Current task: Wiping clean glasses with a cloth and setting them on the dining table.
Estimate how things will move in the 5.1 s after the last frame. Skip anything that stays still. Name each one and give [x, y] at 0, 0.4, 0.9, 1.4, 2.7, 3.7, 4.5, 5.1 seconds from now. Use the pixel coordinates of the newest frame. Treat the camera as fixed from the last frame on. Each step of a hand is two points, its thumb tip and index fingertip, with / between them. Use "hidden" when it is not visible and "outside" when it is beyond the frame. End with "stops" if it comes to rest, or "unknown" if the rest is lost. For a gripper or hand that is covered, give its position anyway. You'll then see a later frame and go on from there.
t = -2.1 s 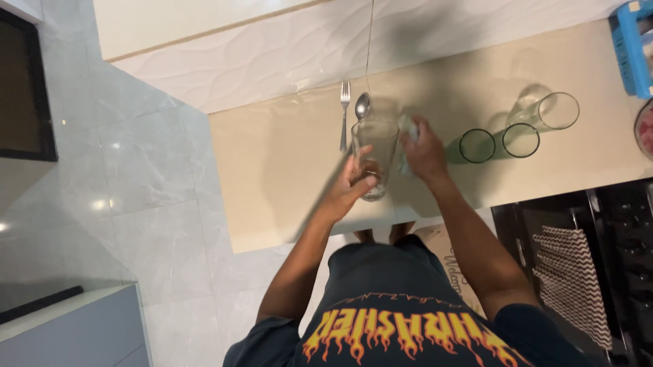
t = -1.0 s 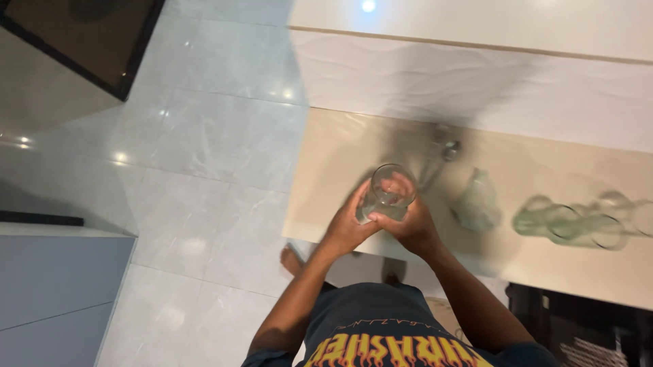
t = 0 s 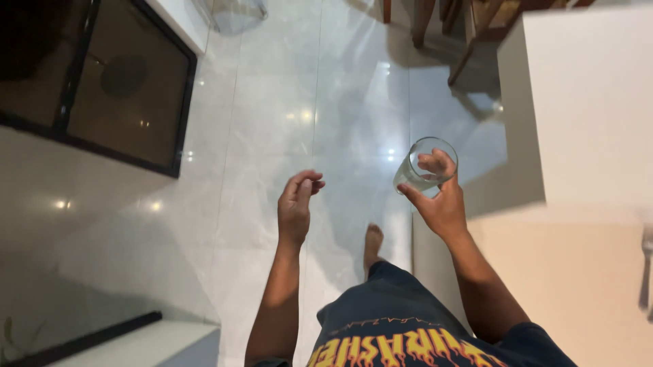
clear drinking glass: [425, 167] [385, 25] outside outside outside outside outside outside
left hand: [303, 179]/[320, 178] [284, 67]/[289, 64] outside outside outside outside outside outside
right hand: [401, 188]/[436, 150] [362, 47]/[392, 6] outside outside outside outside outside outside

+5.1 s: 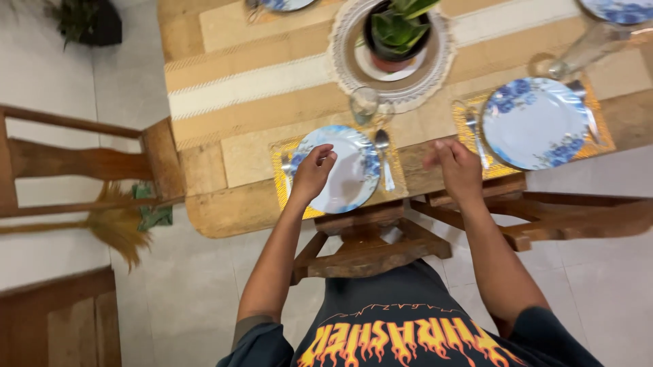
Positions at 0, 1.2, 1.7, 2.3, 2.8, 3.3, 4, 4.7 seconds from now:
left hand: [334, 156]/[331, 147] outside outside outside outside outside outside outside
right hand: [437, 144]/[430, 147] outside outside outside outside outside outside outside

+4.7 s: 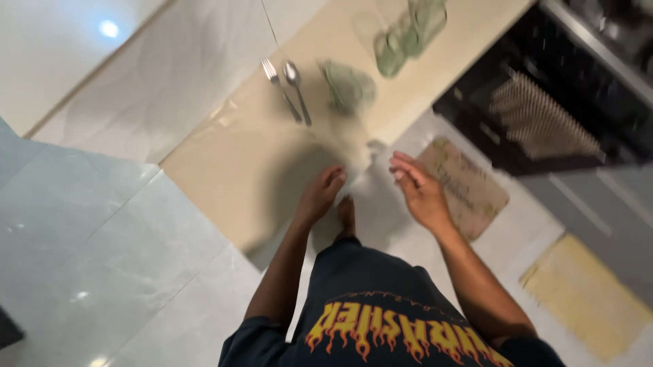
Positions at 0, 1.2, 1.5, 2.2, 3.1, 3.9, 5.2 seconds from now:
clear drinking glass: outside outside outside outside [294, 121] [319, 93] [307, 73]
pale green cloth: [349, 86] [387, 98] [409, 84] [408, 85] [375, 97] [317, 58] [342, 93]
left hand: [342, 173]/[342, 165] [413, 54]/[374, 32] [404, 58]/[372, 38] [446, 0]/outside [269, 112]/[286, 84] [290, 77]/[287, 62] [289, 60]/[275, 57]
right hand: [398, 173]/[392, 161] [402, 112]/[392, 100] [413, 94]/[402, 78] [409, 97]/[401, 79] [388, 60]/[375, 70] [317, 30]/[300, 42] [347, 100]/[340, 56]

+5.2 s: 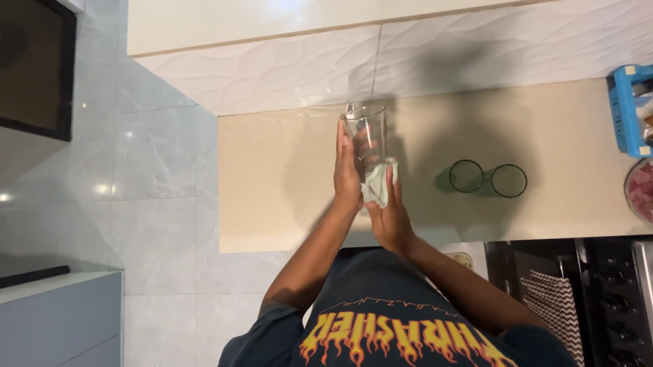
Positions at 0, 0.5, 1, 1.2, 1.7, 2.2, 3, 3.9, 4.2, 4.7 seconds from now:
clear drinking glass: [369, 143] [390, 160] [384, 160] [381, 157] [387, 167] [379, 148] [354, 131] [358, 124] [367, 132] [366, 147]
pale green cloth: [379, 183] [412, 117] [395, 95] [386, 110] [404, 145] [410, 106] [369, 136] [373, 130] [378, 160] [375, 121]
left hand: [345, 138]/[343, 121] [366, 146]/[365, 124] [369, 140]/[368, 123] [368, 129]/[376, 120] [397, 143]/[393, 129] [359, 117]/[372, 112] [347, 118]/[343, 102] [332, 120]/[327, 99] [343, 129]/[352, 111] [360, 139]/[350, 120]
right hand: [369, 199]/[391, 164] [412, 128]/[401, 120] [397, 97]/[400, 74] [401, 94]/[383, 112] [407, 157]/[398, 157] [386, 132]/[385, 113] [371, 163]/[382, 121] [365, 154]/[384, 114] [368, 191]/[383, 147] [372, 129]/[376, 103]

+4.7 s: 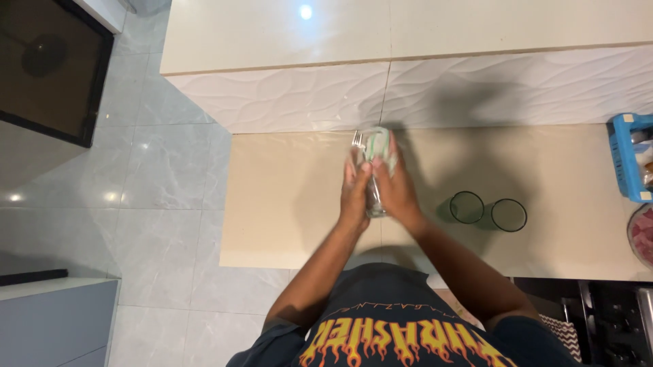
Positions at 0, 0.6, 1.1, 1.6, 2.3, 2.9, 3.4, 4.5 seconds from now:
clear drinking glass: [371, 173] [378, 178] [372, 154] [397, 181] [390, 175] [384, 162] [382, 168] [369, 159]
pale green cloth: [381, 150] [390, 160] [381, 181] [402, 142] [397, 151] [390, 187] [392, 148] [390, 167]
left hand: [365, 165]/[358, 147] [369, 163]/[382, 151] [359, 148]/[353, 133] [388, 174]/[375, 151] [370, 155]/[367, 134] [359, 153]/[362, 134] [369, 156]/[361, 138] [354, 154]/[352, 136]
right hand: [378, 157]/[382, 133] [382, 163]/[395, 132] [372, 198]/[398, 168] [413, 132]/[408, 122] [395, 154]/[409, 126] [381, 192]/[408, 160] [406, 146]/[394, 137] [374, 197]/[373, 173]

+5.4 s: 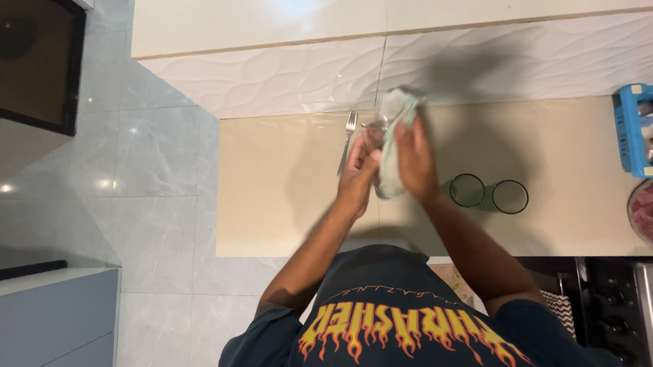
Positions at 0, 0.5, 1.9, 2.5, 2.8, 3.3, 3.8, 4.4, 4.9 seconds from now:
clear drinking glass: [382, 158] [363, 141] [390, 172] [381, 159] [383, 166] [358, 138] [399, 165] [390, 179] [382, 167]
pale green cloth: [396, 133] [382, 171] [396, 162] [386, 172] [390, 163] [383, 155] [423, 130] [407, 166] [389, 159]
left hand: [377, 154]/[371, 130] [339, 139]/[339, 121] [384, 153]/[385, 157] [372, 138]/[372, 149] [371, 141]/[366, 126] [349, 148]/[342, 129] [376, 164]/[397, 146] [386, 179]/[385, 151] [388, 190]/[365, 146]
right hand: [398, 129]/[397, 104] [373, 186]/[393, 157] [403, 137]/[384, 147] [375, 168]/[392, 131] [394, 131]/[372, 133] [367, 184]/[386, 146] [445, 99]/[427, 100] [404, 164]/[405, 169] [383, 142]/[386, 157]

